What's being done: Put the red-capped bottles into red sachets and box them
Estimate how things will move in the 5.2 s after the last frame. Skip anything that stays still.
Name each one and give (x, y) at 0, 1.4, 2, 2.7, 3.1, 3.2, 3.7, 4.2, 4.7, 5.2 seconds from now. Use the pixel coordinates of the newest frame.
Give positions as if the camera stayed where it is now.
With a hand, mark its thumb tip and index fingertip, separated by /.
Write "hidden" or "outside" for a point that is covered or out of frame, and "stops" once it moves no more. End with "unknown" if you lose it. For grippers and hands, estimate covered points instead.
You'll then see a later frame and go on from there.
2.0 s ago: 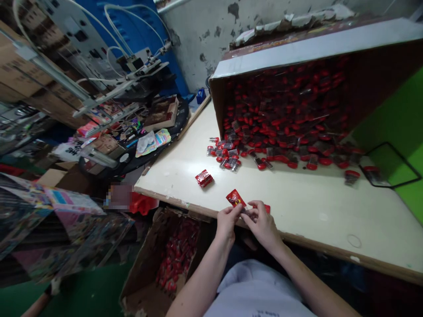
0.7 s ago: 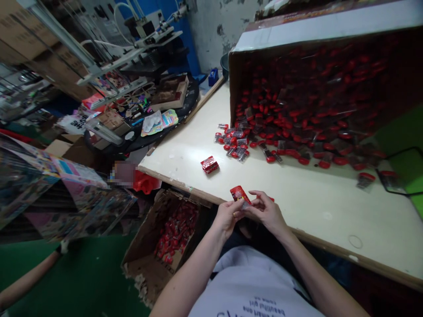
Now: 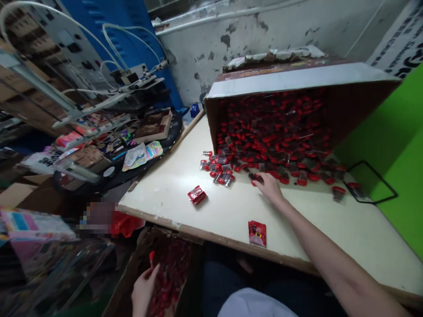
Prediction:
red printed sachet: (256, 233) (255, 231) (259, 233) (258, 231) (251, 226) (248, 226) (231, 217) (230, 220) (231, 220) (238, 224)
small red-capped bottle: hidden (270, 211) (272, 217) (278, 222) (264, 219) (263, 220) (251, 232) (248, 230) (248, 232) (247, 234)
left hand: (161, 262)/(157, 268) (250, 229)/(251, 234) (255, 233)/(250, 229) (255, 228)/(253, 231) (251, 228)/(251, 229) (249, 226)/(248, 228) (233, 215)/(230, 223) (230, 216)/(231, 218) (228, 213)/(230, 217) (233, 215)/(235, 220)
right hand: (255, 183)/(255, 177) (277, 214)/(275, 212) (271, 225)/(274, 223) (277, 230)/(281, 228) (262, 226)/(265, 226) (260, 226)/(264, 227) (253, 243)/(254, 236) (251, 241)/(252, 236) (250, 246)/(251, 239) (249, 246)/(250, 241)

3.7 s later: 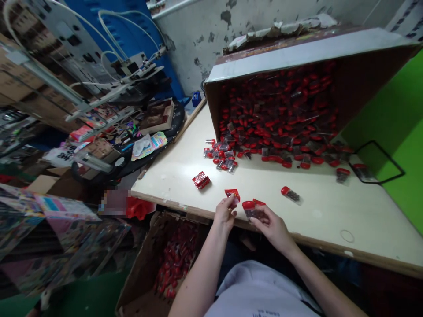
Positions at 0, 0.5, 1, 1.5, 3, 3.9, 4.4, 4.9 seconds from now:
small red-capped bottle: (251, 209) (248, 207) (248, 209) (246, 210) (246, 210) (244, 211) (242, 211) (241, 208)
left hand: (234, 194)/(232, 202) (231, 195)/(232, 198) (230, 193)/(231, 197) (234, 194)/(236, 199) (243, 204)/(246, 206) (241, 204)/(247, 208) (240, 205)/(243, 209) (238, 201)/(244, 207)
right hand: (252, 218)/(254, 212) (250, 216)/(252, 212) (249, 220)/(251, 215) (248, 219)/(250, 216) (249, 217)/(248, 214) (246, 218)/(246, 221) (244, 214)/(249, 212) (243, 212)/(248, 209)

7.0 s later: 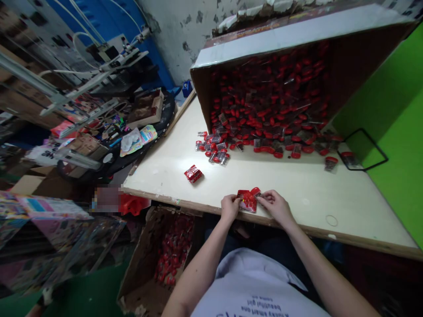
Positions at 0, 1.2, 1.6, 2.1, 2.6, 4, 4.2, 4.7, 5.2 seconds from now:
red printed sachet: (247, 201) (223, 194) (224, 194) (225, 193) (224, 192) (223, 193) (218, 193) (219, 202) (206, 202)
small red-capped bottle: (258, 195) (243, 202) (243, 203) (241, 202) (238, 199) (233, 201) (229, 200) hidden hidden
left hand: (240, 199)/(242, 200) (228, 186)/(227, 193) (228, 186)/(228, 192) (229, 189)/(231, 193) (228, 191)/(226, 194) (232, 196)/(235, 197) (225, 193)/(231, 196) (230, 203)/(235, 203) (224, 204)/(228, 204)
right hand: (258, 198)/(262, 198) (244, 208)/(249, 204) (245, 208)/(250, 205) (243, 207)/(247, 205) (239, 205)/(242, 203) (233, 204)/(236, 203) (230, 207)/(233, 202) (233, 212)/(236, 195) (225, 207)/(227, 194)

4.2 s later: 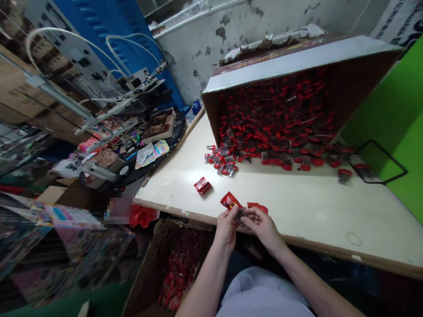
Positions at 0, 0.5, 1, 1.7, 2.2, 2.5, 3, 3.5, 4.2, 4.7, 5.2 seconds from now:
red printed sachet: (231, 203) (236, 211) (230, 212) (155, 253) hidden hidden hidden hidden hidden hidden hidden
red printed sachet: (257, 209) (257, 209) (257, 209) (257, 209) (257, 209) (257, 209) (257, 209) (255, 212) (234, 200) stops
small red-capped bottle: hidden hidden hidden hidden hidden hidden (285, 207) (276, 206) (258, 210) (255, 210) (250, 210)
bunch of red-capped bottles: hidden hidden hidden (220, 164) (238, 172) (249, 175) (255, 177) stops
left hand: (236, 205)/(242, 208) (242, 215)/(246, 216) (235, 216)/(239, 217) (165, 250)/(161, 255) (178, 248)/(176, 255) unknown
right hand: (242, 219)/(244, 214) (245, 225)/(246, 207) (237, 219)/(238, 207) (212, 165)/(211, 159) (229, 177)/(227, 167) (241, 172)/(237, 169) (286, 195)/(286, 187) (275, 199)/(275, 195) (263, 208)/(265, 203) (260, 208)/(262, 203) (256, 208)/(257, 204)

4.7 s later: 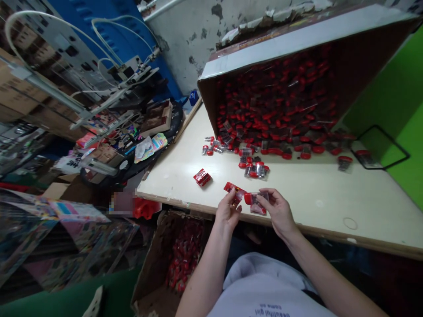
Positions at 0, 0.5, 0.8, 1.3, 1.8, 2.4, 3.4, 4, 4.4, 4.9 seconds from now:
red printed sachet: (235, 192) (233, 191) (231, 194) (228, 192) (230, 194) (232, 200) (232, 200) (230, 198) (229, 198) (223, 195)
small red-capped bottle: (254, 199) (249, 199) (251, 200) (245, 200) (245, 198) (247, 201) (244, 203) (240, 203) (242, 202) (233, 205)
left hand: (235, 188)/(234, 193) (236, 191)/(234, 193) (231, 191)/(231, 192) (227, 188)/(227, 190) (231, 189)/(231, 192) (233, 196)/(233, 199) (238, 200)/(239, 199) (236, 199)/(238, 199) (236, 198)/(237, 198) (226, 198)/(230, 198)
right hand: (259, 197)/(261, 192) (254, 197)/(256, 193) (255, 197)/(258, 193) (250, 199)/(252, 194) (251, 195)/(253, 191) (252, 197)/(254, 196) (247, 203)/(252, 201) (244, 205)/(248, 203) (244, 205)/(248, 202) (239, 207)/(239, 204)

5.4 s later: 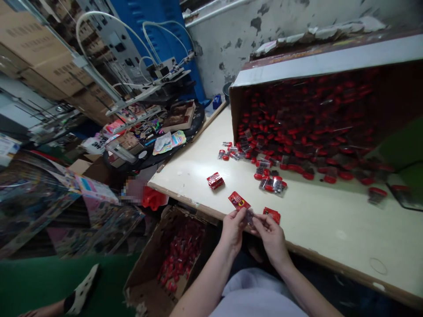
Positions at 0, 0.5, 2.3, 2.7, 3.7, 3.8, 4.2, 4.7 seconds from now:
red printed sachet: (272, 216) (272, 216) (272, 216) (272, 216) (269, 219) (269, 220) (268, 218) (254, 206)
small red-capped bottle: hidden hidden hidden (293, 209) (284, 211) (284, 211) (287, 213) (279, 215)
left hand: (245, 209)/(249, 209) (241, 204)/(248, 208) (217, 247)/(219, 247) (238, 229)/(241, 229) (266, 217)/(262, 215) (266, 218)/(262, 216) (264, 213)/(264, 218) (258, 208)/(252, 209)

